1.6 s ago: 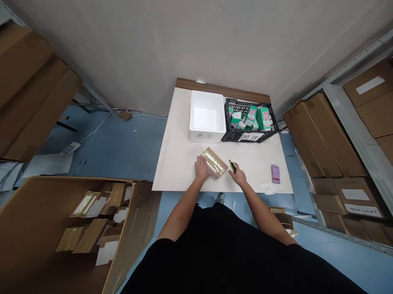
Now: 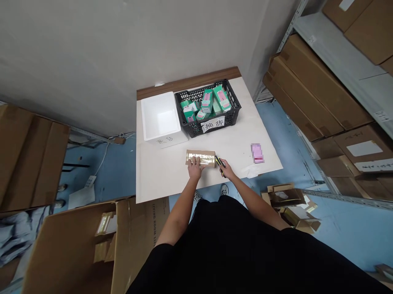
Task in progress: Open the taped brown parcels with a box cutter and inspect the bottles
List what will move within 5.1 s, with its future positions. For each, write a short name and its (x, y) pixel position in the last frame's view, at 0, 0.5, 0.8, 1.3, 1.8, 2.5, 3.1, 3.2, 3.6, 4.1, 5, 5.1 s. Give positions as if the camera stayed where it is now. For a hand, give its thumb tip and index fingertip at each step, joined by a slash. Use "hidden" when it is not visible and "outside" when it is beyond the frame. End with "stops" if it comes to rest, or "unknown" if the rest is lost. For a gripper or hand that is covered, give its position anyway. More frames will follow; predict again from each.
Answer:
taped brown cardboard parcel: (201, 158) (201, 158) (205, 158) (203, 155) (210, 160) (209, 159) (203, 161) (203, 161) (203, 163) (203, 161) (192, 161) (189, 162)
yellow and black box cutter: (219, 163) (223, 170) (219, 159) (217, 151) (215, 140) (226, 153) (223, 162) (223, 162) (224, 166) (228, 161) stops
left hand: (205, 165)/(198, 157) (205, 165)/(198, 157) (201, 159)/(197, 152) (195, 159)/(192, 151) (204, 172)/(203, 170) (212, 172)/(213, 159) (208, 169)/(207, 160) (208, 169)/(207, 160) (208, 170)/(207, 162) (208, 169)/(206, 161) (189, 166)/(183, 162) (186, 167)/(180, 164)
right hand: (219, 164)/(219, 160) (222, 169)/(221, 165) (214, 162)/(222, 155) (209, 158)/(217, 149) (210, 148)/(217, 140) (219, 160)/(226, 151) (223, 163)/(222, 158) (223, 163)/(222, 158) (225, 169)/(223, 163) (230, 162)/(231, 162) (198, 158)/(203, 154) (194, 158)/(199, 152)

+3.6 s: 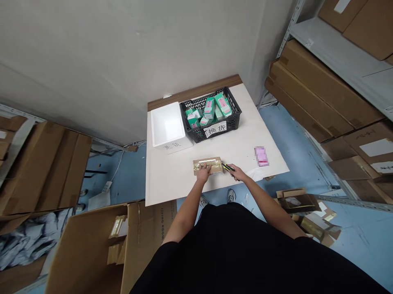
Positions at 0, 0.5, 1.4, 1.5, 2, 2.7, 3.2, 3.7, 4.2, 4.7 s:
taped brown cardboard parcel: (208, 166) (208, 164) (195, 165) (192, 166) (191, 167) (190, 170) (189, 170) (191, 171) (189, 169) (193, 169)
clear plastic packing wrap: hidden hidden hidden hidden hidden (174, 173) (174, 173) (174, 173) (174, 173) (182, 170)
left hand: (212, 173)/(211, 165) (212, 172)/(211, 164) (194, 169)/(189, 166) (192, 170)/(186, 167) (190, 170)/(189, 170) (185, 175)/(186, 165) (187, 177)/(190, 172) (191, 189)/(192, 184) (190, 185)/(192, 185) (191, 184)/(194, 185)
right hand: (229, 171)/(227, 166) (234, 164)/(236, 164) (202, 162)/(207, 158) (199, 161)/(204, 156) (198, 160)/(202, 157) (197, 168)/(199, 160) (199, 167)/(202, 161) (199, 171)/(195, 170) (196, 161)/(192, 157) (196, 169)/(196, 160)

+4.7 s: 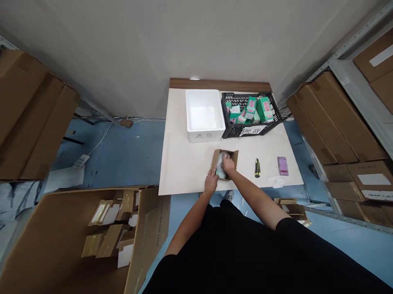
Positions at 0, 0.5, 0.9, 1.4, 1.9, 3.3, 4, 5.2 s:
green and white product box: (221, 167) (220, 160) (219, 156) (221, 153) (222, 149) (260, 150) (252, 160) (247, 158)
clear plastic packing wrap: (222, 163) (221, 158) (221, 156) (223, 155) (223, 157) (234, 167) stops
left hand: (217, 179)/(219, 180) (216, 179)/(218, 178) (214, 177)/(216, 176) (217, 152)/(215, 148) (220, 153)/(214, 143) (249, 154)/(251, 137) (243, 153)/(238, 148) (242, 163)/(243, 150)
right hand: (220, 165)/(222, 156) (217, 169)/(223, 154) (217, 166)/(224, 153) (219, 162)/(226, 150) (218, 166)/(219, 155) (248, 157)/(253, 144) (246, 165)/(245, 155) (243, 160)/(244, 155)

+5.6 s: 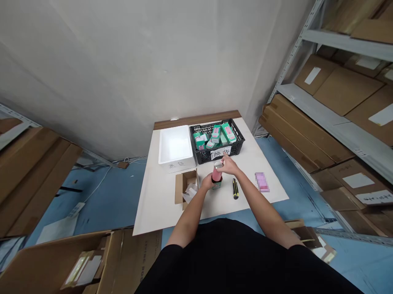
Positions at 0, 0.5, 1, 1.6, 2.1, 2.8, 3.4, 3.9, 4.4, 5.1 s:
pink bottle: (217, 173) (222, 162) (224, 162) (226, 160) (219, 160) (216, 167) (217, 177) (215, 178) hidden hidden
left hand: (216, 186)/(215, 174) (220, 169)/(205, 151) (228, 156)/(209, 138) (230, 154)/(212, 137) (222, 153)/(206, 136) (216, 166)/(217, 155) (219, 183)/(219, 176) (213, 178)/(211, 173) (214, 182)/(215, 175) (213, 182)/(215, 177)
right hand: (218, 171)/(220, 165) (219, 154)/(224, 149) (224, 173)/(227, 151) (224, 174)/(231, 150) (218, 173)/(227, 149) (221, 176)/(220, 178) (221, 176)/(222, 181) (221, 177)/(221, 178) (220, 181)/(221, 176) (219, 180)/(217, 179)

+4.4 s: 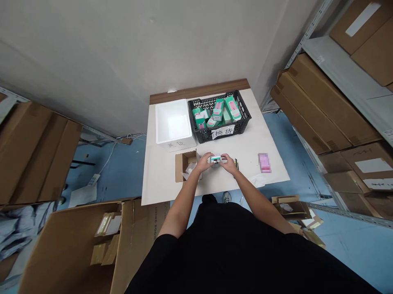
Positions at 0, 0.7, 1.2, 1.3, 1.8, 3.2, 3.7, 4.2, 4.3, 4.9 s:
taped brown cardboard parcel: (186, 166) (186, 166) (186, 166) (186, 166) (186, 166) (188, 169) (193, 168) (197, 164) (201, 160) (327, 196)
green and white product box: (216, 161) (215, 159) (214, 156) (215, 155) (215, 134) (203, 111) stops
clear plastic packing wrap: (189, 171) (189, 171) (189, 171) (189, 171) (189, 171) (192, 176) (190, 174) (193, 172) (198, 169) (323, 207)
left hand: (213, 164)/(215, 157) (212, 163)/(215, 158) (214, 160)/(211, 148) (214, 159)/(211, 148) (211, 138)/(209, 128) (192, 176)/(192, 172) (188, 182)/(191, 173) (191, 181)/(194, 178) (194, 179)/(197, 176) (295, 202)/(301, 203)
right hand: (220, 163)/(221, 157) (218, 162)/(216, 160) (219, 159)/(220, 152) (218, 158)/(219, 151) (218, 137)/(219, 130) (193, 162)/(187, 156) (196, 185)/(194, 173) (203, 180)/(200, 176) (207, 178)/(203, 174) (306, 214)/(310, 208)

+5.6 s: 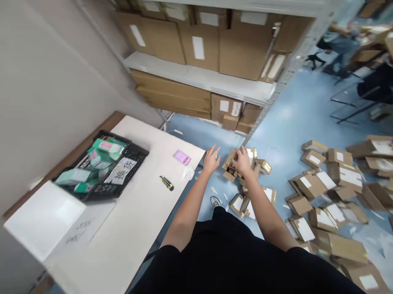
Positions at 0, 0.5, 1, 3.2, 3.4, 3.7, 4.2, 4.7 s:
taped brown cardboard parcel: hidden hidden hidden outside outside outside (115, 232) (126, 222)
left hand: (218, 157)/(220, 148) (139, 210)/(131, 202) outside outside outside outside (117, 248)/(104, 242) (133, 228)/(115, 230)
right hand: (232, 159)/(234, 149) (149, 196)/(139, 187) outside outside outside outside (128, 231)/(121, 218) (146, 227)/(138, 218)

